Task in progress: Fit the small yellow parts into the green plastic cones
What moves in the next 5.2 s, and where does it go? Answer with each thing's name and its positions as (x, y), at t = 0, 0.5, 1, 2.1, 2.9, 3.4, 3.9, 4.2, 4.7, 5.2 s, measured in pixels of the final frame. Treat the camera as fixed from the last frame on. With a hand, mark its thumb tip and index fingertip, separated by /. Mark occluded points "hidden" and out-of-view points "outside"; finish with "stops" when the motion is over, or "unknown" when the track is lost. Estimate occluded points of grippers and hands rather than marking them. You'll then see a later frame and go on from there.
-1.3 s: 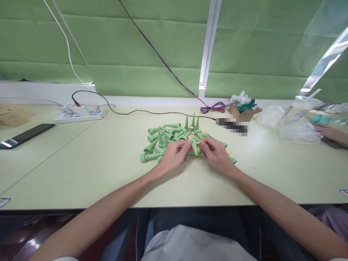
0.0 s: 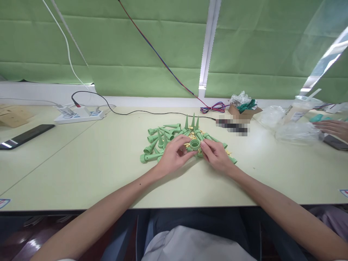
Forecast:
left hand: (198, 152)/(194, 144) (196, 147)/(192, 146) (193, 138)/(192, 153) (196, 142)/(194, 154) (197, 148)/(192, 148) (196, 149)/(194, 147) (195, 140)/(193, 158) (195, 143)/(192, 158) (199, 150)/(191, 156) (200, 154)/(189, 152)
right hand: (201, 142)/(208, 156) (202, 140)/(206, 152) (201, 142)/(203, 152) (201, 143)/(200, 149) (199, 143)/(206, 155) (200, 140)/(206, 156) (201, 141)/(204, 152) (200, 143)/(204, 153) (201, 143)/(205, 153) (201, 143)/(207, 156)

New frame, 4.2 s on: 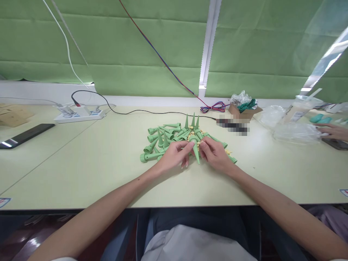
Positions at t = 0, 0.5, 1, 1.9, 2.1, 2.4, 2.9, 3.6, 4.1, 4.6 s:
green plastic cone: (196, 149) (197, 151) (195, 147) (197, 145) (196, 143) (194, 147) (192, 144) (194, 144) (196, 141) (197, 148)
left hand: (195, 143)/(192, 157) (199, 149)/(191, 155) (200, 153)/(189, 152) (192, 146)/(192, 144) (192, 138)/(188, 152) (195, 141)/(191, 155) (196, 145)/(189, 153) (196, 148)/(193, 151) (193, 141)/(189, 155) (196, 144)/(193, 156)

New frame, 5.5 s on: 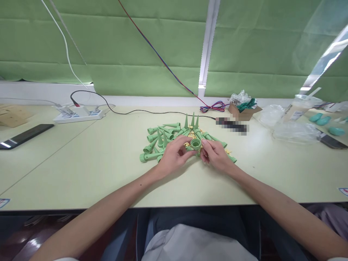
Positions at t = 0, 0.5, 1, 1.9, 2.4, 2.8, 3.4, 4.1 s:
left hand: (196, 151)/(194, 143) (192, 138)/(192, 155) (194, 142)/(193, 156) (197, 152)/(195, 154) (193, 149)/(197, 142) (196, 144)/(192, 154) (200, 151)/(190, 154) (195, 152)/(194, 147)
right hand: (201, 140)/(206, 157) (200, 140)/(202, 152) (200, 142)/(202, 151) (198, 142)/(204, 156) (199, 139)/(203, 158) (201, 139)/(204, 152) (200, 141)/(204, 153) (199, 141)/(204, 159)

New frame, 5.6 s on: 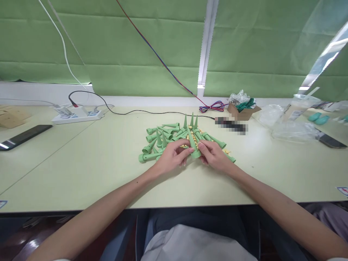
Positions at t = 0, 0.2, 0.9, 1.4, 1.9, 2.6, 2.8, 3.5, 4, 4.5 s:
small yellow plastic part: hidden hidden hidden (196, 144) (198, 148) (196, 153) stops
right hand: (197, 143)/(204, 156) (197, 142)/(204, 157) (196, 141)/(204, 156) (194, 145)/(204, 157) (194, 149)/(205, 157) (193, 155)/(202, 160) (192, 156)/(201, 161) stops

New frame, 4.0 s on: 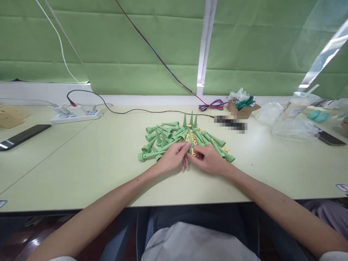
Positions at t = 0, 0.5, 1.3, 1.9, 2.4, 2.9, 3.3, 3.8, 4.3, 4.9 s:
green plastic cone: (191, 146) (191, 147) (187, 145) (187, 153) (186, 161) stops
small yellow plastic part: (194, 153) (194, 153) (192, 148) (192, 158) stops
left hand: (195, 143)/(193, 156) (195, 143)/(193, 157) (192, 139)/(187, 149) (190, 149)/(189, 144) (189, 151)/(189, 150) (188, 148)/(189, 149) stops
right hand: (189, 155)/(201, 158) (189, 155)/(202, 158) (189, 152)/(201, 157) (200, 140)/(198, 141) (197, 144)/(192, 145) (196, 146)/(192, 145) (196, 147)/(193, 145) (194, 147)/(192, 145) (195, 147)/(192, 147) (196, 143)/(194, 143)

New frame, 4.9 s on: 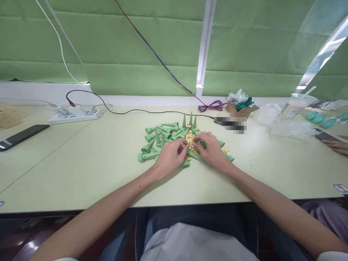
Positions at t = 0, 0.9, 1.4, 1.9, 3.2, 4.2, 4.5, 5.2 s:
green plastic cone: (185, 162) (185, 162) (185, 162) (185, 162) (185, 162) (186, 157) (186, 156) (183, 149)
left hand: (187, 146)/(188, 148) (194, 151)/(193, 153) (190, 148)/(191, 155) (190, 145)/(188, 154) (188, 142)/(187, 150) (191, 155)/(186, 159) (192, 155)/(186, 161) (187, 148)/(190, 149)

